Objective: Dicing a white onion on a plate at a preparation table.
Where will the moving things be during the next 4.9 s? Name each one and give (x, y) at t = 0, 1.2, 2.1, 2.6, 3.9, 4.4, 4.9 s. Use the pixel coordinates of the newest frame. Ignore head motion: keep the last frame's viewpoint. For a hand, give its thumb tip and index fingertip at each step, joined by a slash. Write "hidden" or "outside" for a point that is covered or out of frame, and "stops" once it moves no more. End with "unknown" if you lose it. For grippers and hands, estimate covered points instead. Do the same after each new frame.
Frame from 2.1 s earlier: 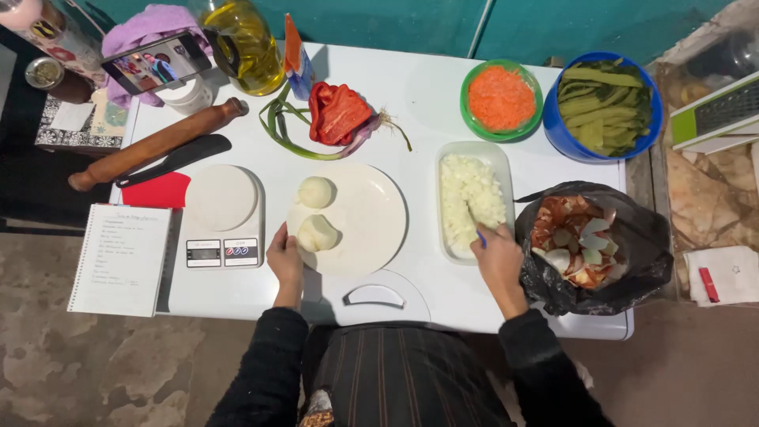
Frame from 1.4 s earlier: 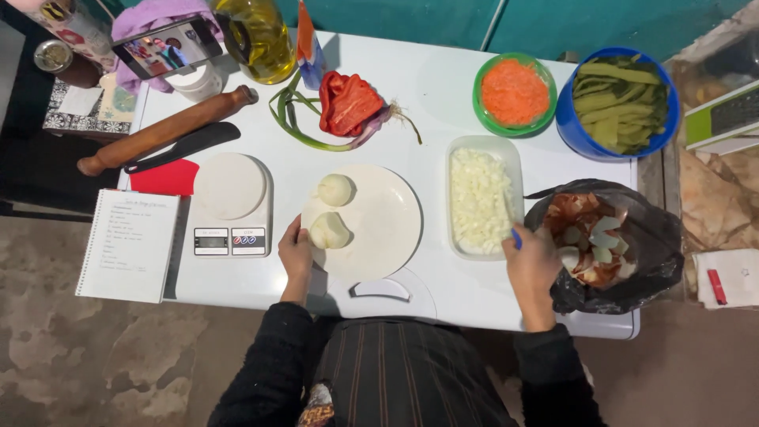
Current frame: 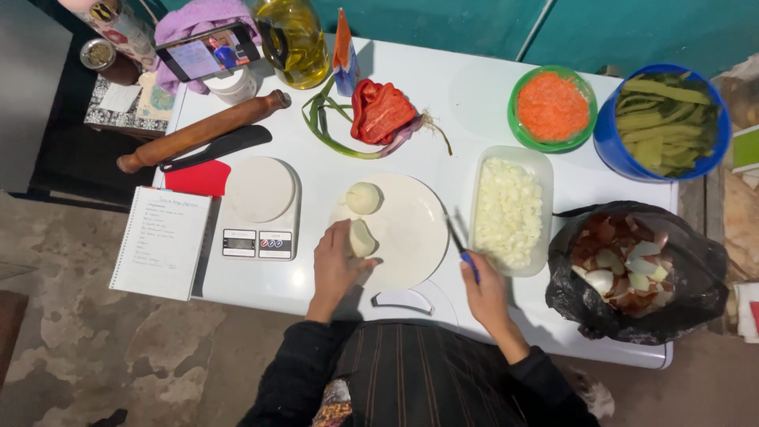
blue-handled knife: (461, 249) (526, 271) (460, 246) (426, 239) (408, 241) (404, 239) (419, 253)
large peeled white onion piece: (361, 238) (377, 229) (401, 231) stops
left hand: (375, 265)/(348, 222) (350, 229)/(391, 219) (418, 254)/(389, 210) (414, 250)/(384, 217) (406, 247)/(381, 221) (413, 239)/(397, 214) (411, 240)/(398, 213)
right hand: (463, 263)/(467, 253) (518, 299)/(527, 269) (466, 268)/(469, 250) (435, 262)/(437, 245) (416, 258)/(420, 251) (421, 263)/(423, 250) (437, 278)/(439, 267)

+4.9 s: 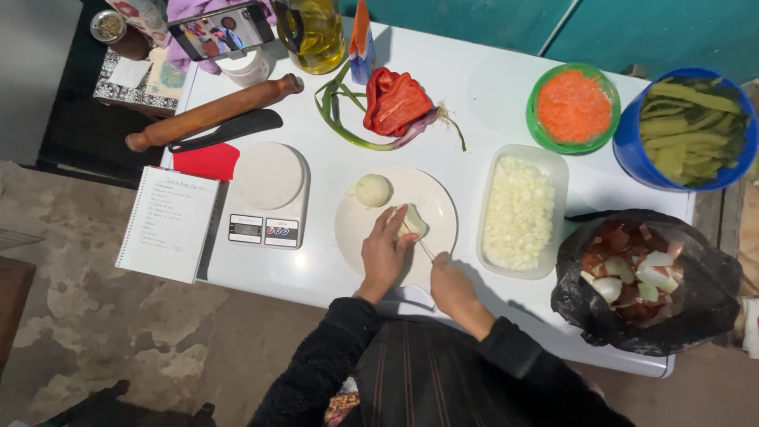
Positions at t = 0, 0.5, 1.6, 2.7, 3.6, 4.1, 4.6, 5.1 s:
blue-handled knife: (425, 247) (445, 273) (627, 292) (647, 291) (654, 308) (661, 286) (705, 298) (709, 295)
large peeled white onion piece: (412, 223) (399, 230) (568, 271) (639, 298) (634, 288) (640, 292) (681, 298) (654, 300)
cut white onion half: hidden (369, 231) (481, 256) stops
left hand: (417, 235)/(404, 207) (377, 245)/(359, 215) (553, 249)/(567, 259) (624, 283)/(633, 281) (618, 269)/(625, 267) (613, 271)/(633, 272) (661, 317)/(676, 292) (636, 287)/(630, 267)
right hand: (442, 273)/(444, 262) (452, 288)/(462, 284) (621, 310)/(615, 299) (652, 335)/(650, 295) (666, 327)/(653, 325) (681, 298)/(666, 316) (691, 300)/(667, 277) (729, 302)/(708, 297)

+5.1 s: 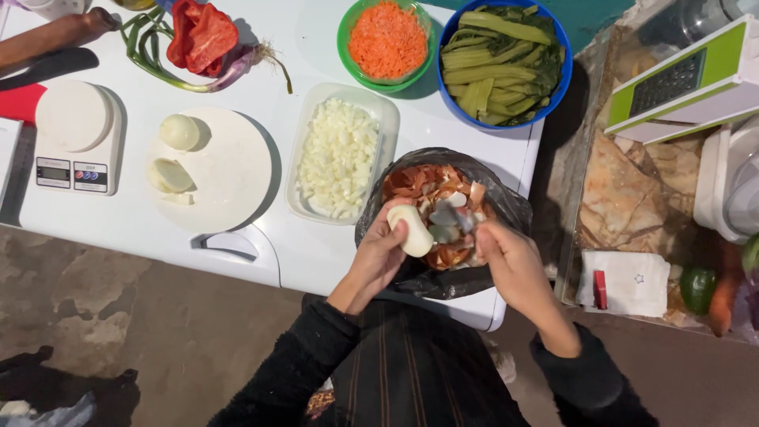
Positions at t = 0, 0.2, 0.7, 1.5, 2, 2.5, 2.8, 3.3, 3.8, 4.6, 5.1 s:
blue-handled knife: (470, 225) (473, 245) (506, 251) (473, 249) (462, 250) (448, 245) (446, 243) (477, 255) (491, 256) (443, 255) (451, 245)
left hand: (402, 220)/(410, 203) (399, 215)/(419, 203) (406, 216)/(429, 212) (410, 217)/(424, 211) (403, 213)/(415, 204) stops
right hand: (481, 230)/(473, 229) (471, 242)/(475, 243) (461, 245)/(483, 253) (455, 245)/(468, 257) (453, 244)/(457, 266) (448, 248)/(450, 270) (450, 242)/(447, 267) (453, 244)/(464, 248) (453, 249)/(469, 251) (448, 251)/(445, 277) (458, 247)/(460, 265)

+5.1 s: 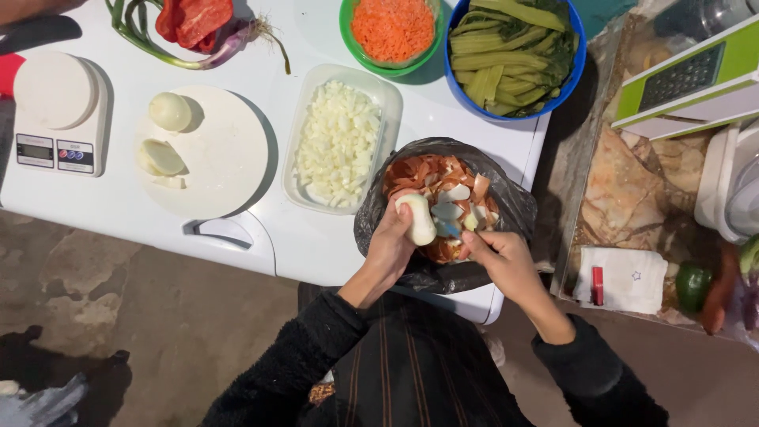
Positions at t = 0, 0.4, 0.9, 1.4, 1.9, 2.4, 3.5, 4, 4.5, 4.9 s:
blue-handled knife: (458, 236) (466, 227) (470, 220) (486, 216) (443, 207) (326, 184) (264, 186) (275, 182) (268, 181) (275, 166)
large peeled white onion piece: (417, 219) (413, 218) (420, 224) (422, 222) (398, 221) (304, 206) (222, 181) (234, 180) (226, 184) (201, 168)
left hand: (402, 201)/(418, 192) (398, 199)/(415, 189) (408, 207)/(425, 199) (428, 218)/(417, 195) (413, 225)/(409, 210) (313, 207)/(318, 196) (215, 188)/(212, 163) (226, 190)/(216, 158) (220, 190)/(210, 162) (213, 177)/(198, 150)
right hand: (465, 239)/(465, 257) (461, 236)/(463, 232) (465, 223)/(467, 220) (480, 220)/(483, 216) (425, 214)/(422, 200) (316, 192)/(324, 190) (243, 169)/(247, 173) (254, 168)/(256, 173) (247, 173)/(247, 168) (262, 173)/(264, 160)

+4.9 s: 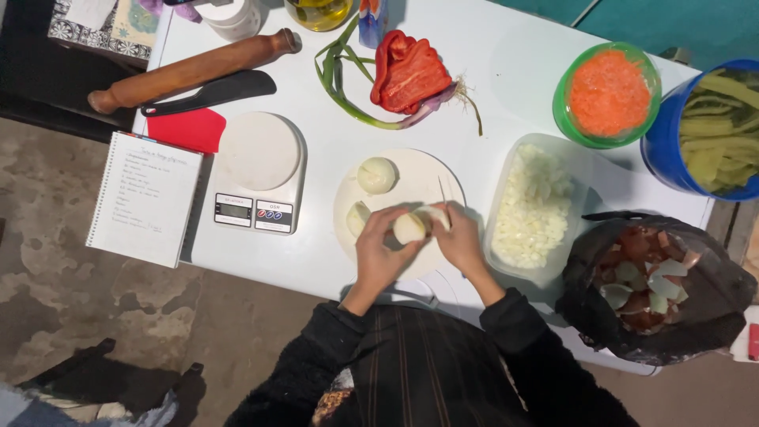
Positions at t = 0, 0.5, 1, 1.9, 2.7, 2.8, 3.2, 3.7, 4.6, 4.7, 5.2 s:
blue-handled knife: (448, 213) (438, 214) (516, 254) (713, 315) (726, 322) (719, 319) (695, 288) (756, 289) (744, 283) (728, 286) (652, 277)
large peeled white onion piece: (409, 228) (404, 231) (499, 274) (697, 333) (695, 306) (686, 301) (671, 296) (677, 291) (615, 270) (613, 270) (561, 272)
curved white onion layer: (436, 216) (427, 209) (452, 206) stops
left hand: (422, 238)/(407, 208) (416, 250)/(403, 208) (497, 298)/(508, 252) (699, 355)/(694, 313) (692, 323)/(686, 286) (682, 318)/(673, 279) (681, 320)/(665, 270) (680, 305)/(674, 262) (607, 274)/(622, 261) (602, 273)/(614, 258) (561, 277)/(551, 245)
right hand: (434, 220)/(434, 206) (433, 220)/(437, 210) (499, 311)/(512, 256) (693, 365)/(734, 340) (700, 332)/(711, 315) (691, 327)/(708, 318) (706, 285)/(692, 311) outside/(734, 285) (724, 299)/(730, 283) (711, 299)/(730, 277) (639, 282)/(635, 259)

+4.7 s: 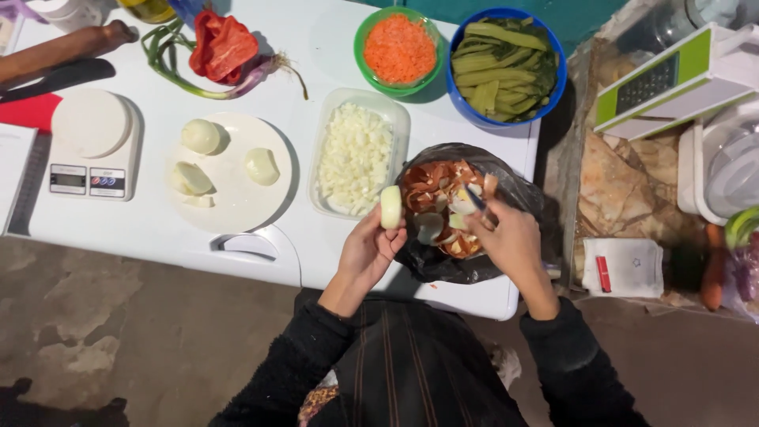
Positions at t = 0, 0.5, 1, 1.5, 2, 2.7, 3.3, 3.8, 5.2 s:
blue-handled knife: (482, 208) (441, 217) (319, 206) (341, 225) (445, 219) (349, 189) (269, 181) (267, 181) (275, 204)
large peeled white onion piece: (390, 208) (349, 216) (260, 205) hidden hidden hidden hidden hidden hidden
curved white onion layer: (261, 166) (261, 166) (261, 166) (250, 172) (204, 152) (243, 171) (250, 171) stops
left hand: (377, 209)/(393, 197) (340, 216)/(345, 195) (247, 214)/(250, 201) (262, 194)/(253, 158) (192, 158)/(237, 150) (253, 190)/(245, 163) (263, 189)/(260, 167) (264, 188)/(262, 170) (259, 192)/(267, 174)
right hand: (468, 220)/(485, 201) (428, 222)/(429, 204) (310, 201)/(311, 189) (347, 198)/(341, 205) (434, 231)/(452, 221) (343, 206)/(353, 175) (271, 210)/(272, 183) (270, 211)/(270, 181) (283, 245)/(278, 206)

